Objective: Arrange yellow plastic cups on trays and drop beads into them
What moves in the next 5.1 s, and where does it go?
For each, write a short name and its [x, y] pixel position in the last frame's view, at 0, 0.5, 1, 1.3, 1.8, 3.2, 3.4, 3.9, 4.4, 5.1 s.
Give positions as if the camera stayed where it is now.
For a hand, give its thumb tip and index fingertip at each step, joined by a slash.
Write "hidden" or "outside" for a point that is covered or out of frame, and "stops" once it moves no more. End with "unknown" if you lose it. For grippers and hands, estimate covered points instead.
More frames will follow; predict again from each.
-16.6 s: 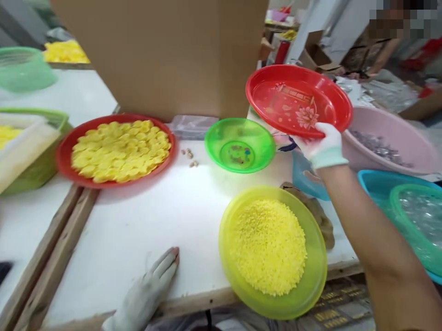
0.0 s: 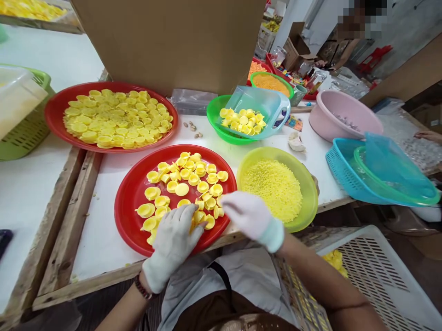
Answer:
left hand: [198, 219]/[194, 209] [183, 210]/[183, 210] [172, 236]/[174, 230] [155, 234]/[155, 229] [159, 242]/[162, 241] [161, 235]/[163, 233] [161, 241]/[162, 237] [161, 239]/[162, 234] [155, 236]/[152, 242] [198, 232]/[201, 227]
right hand: [230, 202]/[224, 200] [217, 211]/[215, 211] [207, 219]/[206, 219] [196, 206]/[194, 206] [196, 206]/[202, 206] [234, 159]/[233, 160] [232, 156]/[232, 158] [230, 151]/[231, 151] [227, 161]/[228, 156] [225, 203]/[228, 205]

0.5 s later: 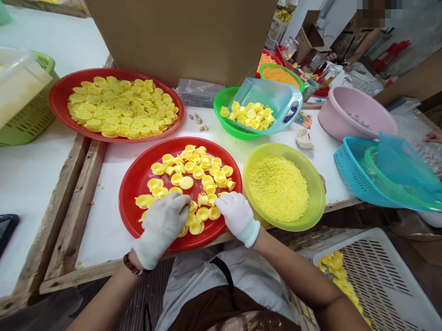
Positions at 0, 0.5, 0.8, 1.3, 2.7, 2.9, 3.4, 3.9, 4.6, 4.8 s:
left hand: [186, 203]/[186, 204] [176, 229]/[178, 223] [158, 226]/[158, 221] [162, 234]/[165, 233] [164, 227]/[166, 225] [164, 233]/[165, 229] [165, 231]/[166, 226] [159, 228]/[155, 234] [202, 226]/[205, 221] [206, 219]/[209, 214]
right hand: [221, 206]/[218, 206] [211, 213]/[209, 214] [201, 200]/[198, 200] [200, 200]/[206, 200] [239, 154]/[238, 155] [238, 150]/[237, 153] [236, 145]/[236, 146] [233, 155]/[234, 151] [230, 199]/[232, 200] [229, 204]/[229, 205]

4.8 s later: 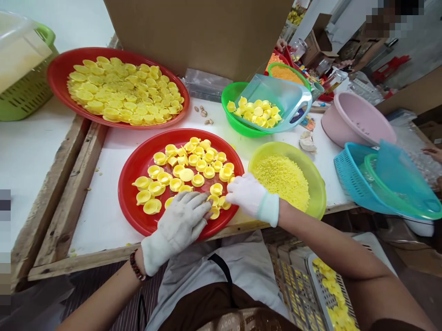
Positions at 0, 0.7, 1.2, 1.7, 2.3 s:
batch of yellow plastic cups: [185, 177] [186, 179] [191, 183] [191, 182] [187, 184]
left hand: [209, 212]/[212, 208] [208, 183]/[209, 184] [172, 184]/[173, 181] [168, 191]/[173, 189] [148, 210]/[150, 207]
right hand: [232, 198]/[232, 200] [230, 179]/[231, 178] [211, 191]/[212, 194] [193, 196]/[191, 197] [193, 174]/[191, 176]

